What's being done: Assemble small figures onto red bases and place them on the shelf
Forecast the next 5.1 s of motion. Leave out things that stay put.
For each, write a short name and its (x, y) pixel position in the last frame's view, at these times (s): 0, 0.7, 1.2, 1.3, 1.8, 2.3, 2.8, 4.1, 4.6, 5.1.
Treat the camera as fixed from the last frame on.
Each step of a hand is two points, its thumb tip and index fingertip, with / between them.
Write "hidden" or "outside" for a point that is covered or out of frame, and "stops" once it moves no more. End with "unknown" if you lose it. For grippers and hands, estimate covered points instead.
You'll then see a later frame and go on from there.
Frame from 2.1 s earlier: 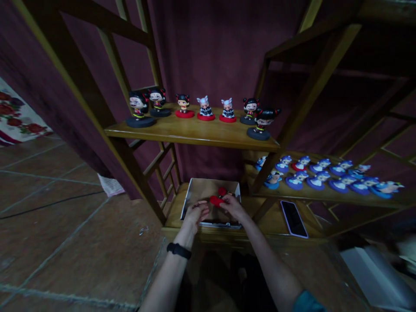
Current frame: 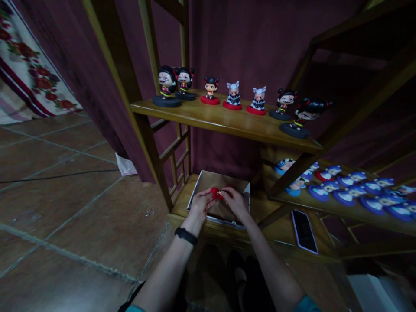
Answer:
red round base: (214, 192) (213, 191) (214, 193) (214, 193) (216, 200) (214, 203) (217, 201) outside hidden hidden
small black-haired figure: (220, 195) (218, 195) (219, 195) (219, 196) (217, 193) (217, 193) (218, 194) (231, 288) outside hidden
left hand: (214, 194)/(214, 190) (215, 194)/(216, 190) (217, 194)/(216, 191) (217, 194)/(216, 192) (215, 196)/(214, 195) (216, 197)/(215, 195) (216, 198)/(214, 195) (231, 308)/(231, 296) unknown
right hand: (223, 193)/(221, 191) (221, 194)/(219, 192) (221, 194)/(219, 192) (221, 194)/(218, 192) (221, 193)/(217, 190) (217, 197)/(215, 191) (218, 198)/(217, 194) outside/(241, 293) unknown

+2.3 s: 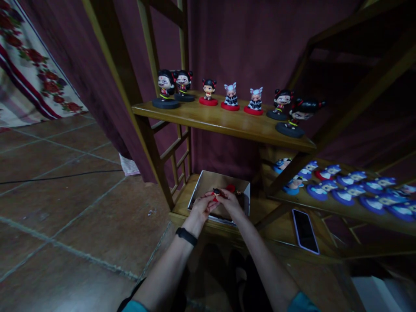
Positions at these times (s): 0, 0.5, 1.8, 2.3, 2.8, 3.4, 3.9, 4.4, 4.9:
red round base: (214, 202) (216, 200) outside hidden hidden hidden outside (224, 263) (222, 247)
small black-haired figure: (216, 192) (218, 193) (227, 293) hidden hidden hidden (238, 290) (226, 240) (220, 231)
left hand: (216, 196)/(215, 194) (215, 197)/(214, 195) (226, 301)/(225, 289) unknown
right hand: (216, 196)/(215, 190) (218, 197)/(217, 194) outside/(234, 285) unknown

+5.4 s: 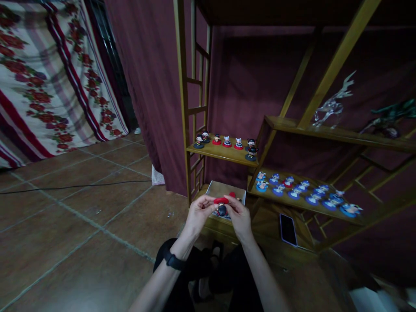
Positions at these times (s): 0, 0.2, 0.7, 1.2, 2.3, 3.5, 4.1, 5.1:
red round base: (221, 200) (221, 201) (218, 204) (217, 208) (219, 205) (215, 203) (210, 200) (213, 202)
small black-haired figure: (222, 210) (222, 211) (222, 199) (217, 200) (219, 197) (220, 198) (211, 194) (215, 197)
left hand: (219, 206)/(217, 202) (219, 207)/(216, 203) (216, 206)/(217, 202) (216, 207)/(217, 202) (218, 207)/(215, 202) (213, 206)/(211, 198) (211, 204)/(206, 199) (213, 204)/(207, 201)
right hand: (225, 206)/(224, 197) (225, 206)/(225, 197) (224, 205)/(223, 202) (221, 207)/(220, 200) (225, 205)/(221, 202) (218, 207)/(216, 200) (216, 202)/(214, 196) (219, 200)/(218, 197)

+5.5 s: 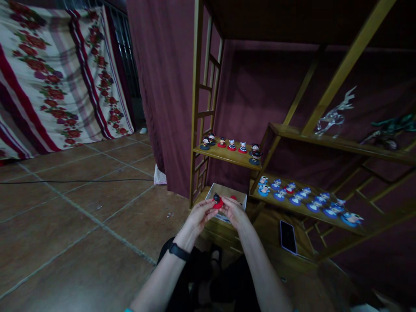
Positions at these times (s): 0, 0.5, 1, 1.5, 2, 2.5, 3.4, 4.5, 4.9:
red round base: (218, 205) (215, 205) (215, 207) (218, 208) (221, 209) (222, 206) (229, 215) (222, 207) (220, 210)
small black-haired figure: (216, 198) (215, 199) (212, 200) (218, 202) (222, 203) (222, 210) (228, 225) (223, 201) (222, 203)
left hand: (216, 203)/(216, 201) (214, 205)/(213, 205) (213, 205)/(213, 203) (220, 207)/(216, 205) (222, 208)/(217, 206) (222, 209)/(219, 205) (227, 219)/(225, 213) (224, 211)/(223, 203) (225, 214)/(222, 204)
right hand: (222, 199)/(220, 197) (217, 202)/(216, 199) (219, 203)/(217, 199) (219, 207)/(218, 203) (222, 208)/(221, 205) (224, 212)/(223, 202) (235, 219)/(231, 214) (226, 211)/(225, 204) (225, 212)/(223, 204)

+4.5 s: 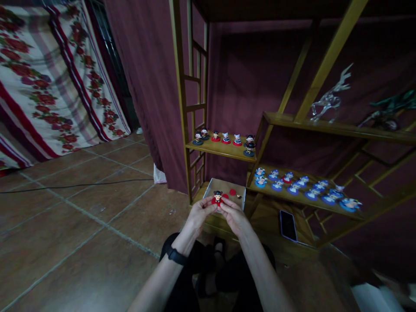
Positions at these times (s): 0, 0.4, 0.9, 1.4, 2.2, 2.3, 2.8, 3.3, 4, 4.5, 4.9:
red round base: (217, 202) (215, 205) (212, 206) (213, 204) (210, 199) (211, 199) (215, 197) (220, 195) (226, 201) (220, 199) (218, 200)
small black-haired figure: (218, 196) (217, 198) (211, 200) (213, 198) (210, 193) (211, 193) (215, 191) (223, 190) (228, 196) (221, 193) (215, 194)
left hand: (218, 206)/(218, 197) (219, 208)/(218, 199) (216, 211)/(214, 201) (216, 208)/(213, 199) (212, 203)/(209, 193) (214, 204)/(212, 194) (218, 201)/(215, 192) (223, 199)/(221, 189) (222, 206)/(227, 193) (224, 204)/(224, 197) (217, 199)/(216, 194)

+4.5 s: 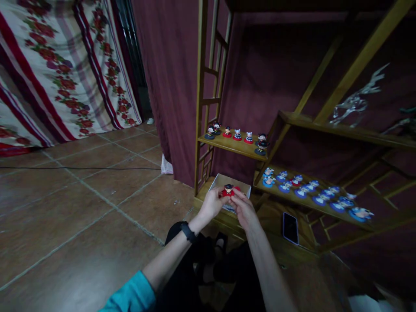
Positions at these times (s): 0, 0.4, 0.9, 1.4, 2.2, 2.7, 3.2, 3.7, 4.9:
red round base: (228, 193) (226, 194) (225, 194) (225, 189) (224, 187) (226, 183) stops
small black-haired figure: (229, 188) (224, 188) (225, 189) (222, 184) (225, 182) (226, 189) (230, 193) (233, 193) (228, 178)
left hand: (232, 198)/(232, 192) (225, 193)/(224, 188) (226, 192)/(223, 188) (222, 191)/(220, 188) (224, 190)/(222, 181) (224, 188)/(222, 178) (227, 190)/(226, 181) (229, 190)/(228, 181) (229, 187)/(226, 180)
right hand: (233, 197)/(233, 190) (230, 195)/(229, 188) (226, 193)/(225, 186) (226, 192)/(226, 183) (227, 190)/(228, 181) (229, 190)/(229, 180) (235, 191)/(233, 184) (238, 191)/(236, 183) (233, 186)/(232, 179)

